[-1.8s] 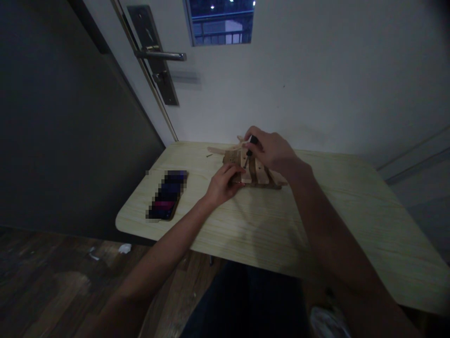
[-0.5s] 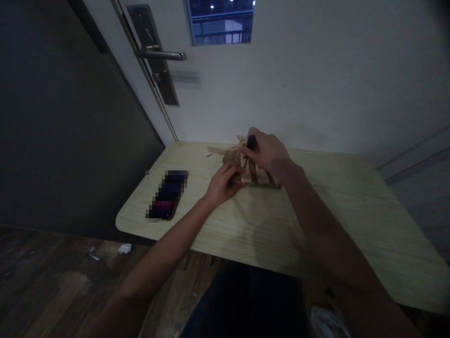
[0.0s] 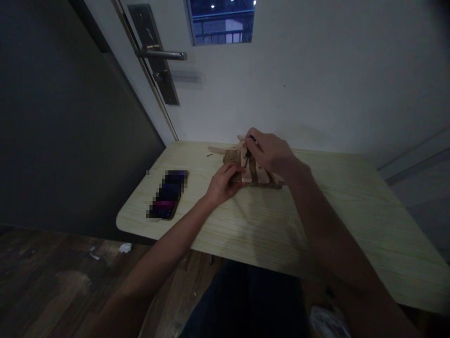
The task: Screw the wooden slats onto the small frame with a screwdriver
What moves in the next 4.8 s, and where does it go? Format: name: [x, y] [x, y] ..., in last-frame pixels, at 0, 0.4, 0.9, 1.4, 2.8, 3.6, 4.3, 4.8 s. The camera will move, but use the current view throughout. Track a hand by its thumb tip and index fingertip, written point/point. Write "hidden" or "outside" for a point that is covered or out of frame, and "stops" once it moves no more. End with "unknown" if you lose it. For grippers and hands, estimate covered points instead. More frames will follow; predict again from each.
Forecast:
right hand: [247, 141]/[246, 143] [242, 141]/[246, 145] [249, 142]/[243, 139] [239, 146]/[247, 145] [246, 152]/[236, 140] [243, 145]/[243, 142] [248, 148]/[245, 140] [252, 142]/[245, 132]

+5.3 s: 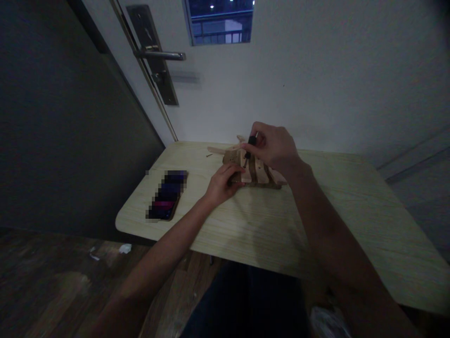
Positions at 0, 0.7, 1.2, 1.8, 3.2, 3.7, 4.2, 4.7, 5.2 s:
right hand: [241, 146]/[248, 143] [242, 140]/[239, 141] [244, 137]/[246, 141] [238, 140]/[243, 146] [236, 144]/[245, 149] [245, 142]/[243, 139] [243, 138]/[240, 138] [241, 142]/[244, 139] [244, 143]/[245, 141]

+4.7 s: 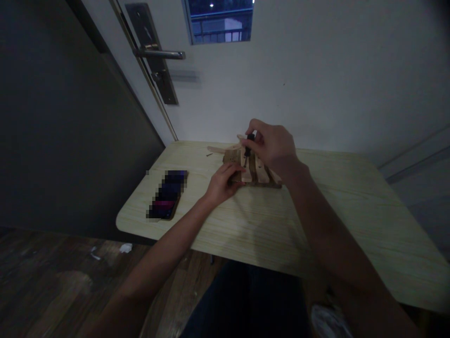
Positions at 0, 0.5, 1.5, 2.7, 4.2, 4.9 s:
left hand: [246, 183]/[245, 172] [246, 182]/[245, 172] [245, 182]/[245, 172] [246, 182]/[245, 172] [233, 183]/[243, 171] [212, 157]/[220, 153]
right hand: [241, 141]/[244, 138] [245, 142]/[245, 141] [245, 144]/[239, 145] [242, 144]/[251, 145] [241, 139]/[248, 140] [240, 148]/[241, 148]

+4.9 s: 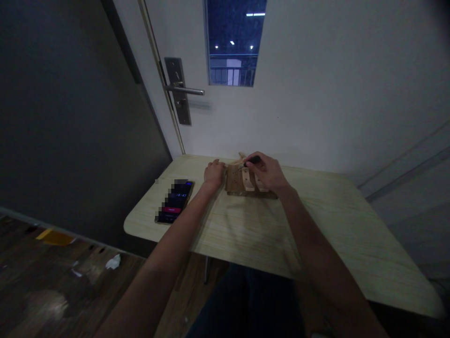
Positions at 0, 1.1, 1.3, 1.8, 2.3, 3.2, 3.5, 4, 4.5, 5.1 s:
curved wooden slat: [226, 165] [238, 173] stops
left hand: [218, 170]/[225, 167] [242, 190]/[239, 182] [243, 194]/[239, 177] [243, 195]/[240, 182] [238, 186]/[238, 180] [238, 186]/[238, 179] [237, 186]/[238, 179] [237, 185]/[238, 178] [236, 186]/[238, 179] [223, 184]/[229, 172]

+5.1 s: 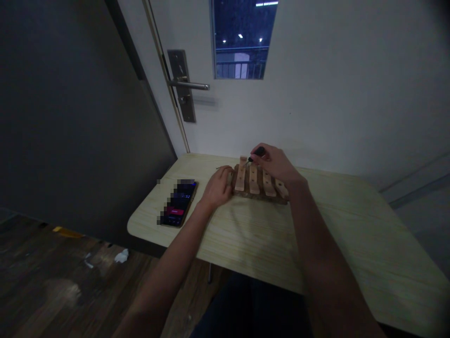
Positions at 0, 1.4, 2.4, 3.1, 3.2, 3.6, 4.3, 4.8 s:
black-handled screwdriver: [255, 156] [259, 153] [259, 153] [256, 153] [256, 153] [254, 151] [250, 151] [249, 149]
small dark screw: [218, 168] [243, 166] stops
left hand: [229, 186]/[235, 173] [240, 167]/[243, 167] [241, 168]/[244, 170] [242, 168]/[241, 166] [243, 168]/[241, 167] [244, 169]/[242, 167] [244, 172]/[243, 169] [244, 173]/[244, 171]
right hand: [250, 157]/[252, 157] [255, 152]/[257, 154] [255, 154]/[257, 155] [251, 154]/[254, 156] [251, 154]/[254, 155] [251, 149]/[249, 144] [250, 144]/[242, 142] [251, 145]/[244, 138]

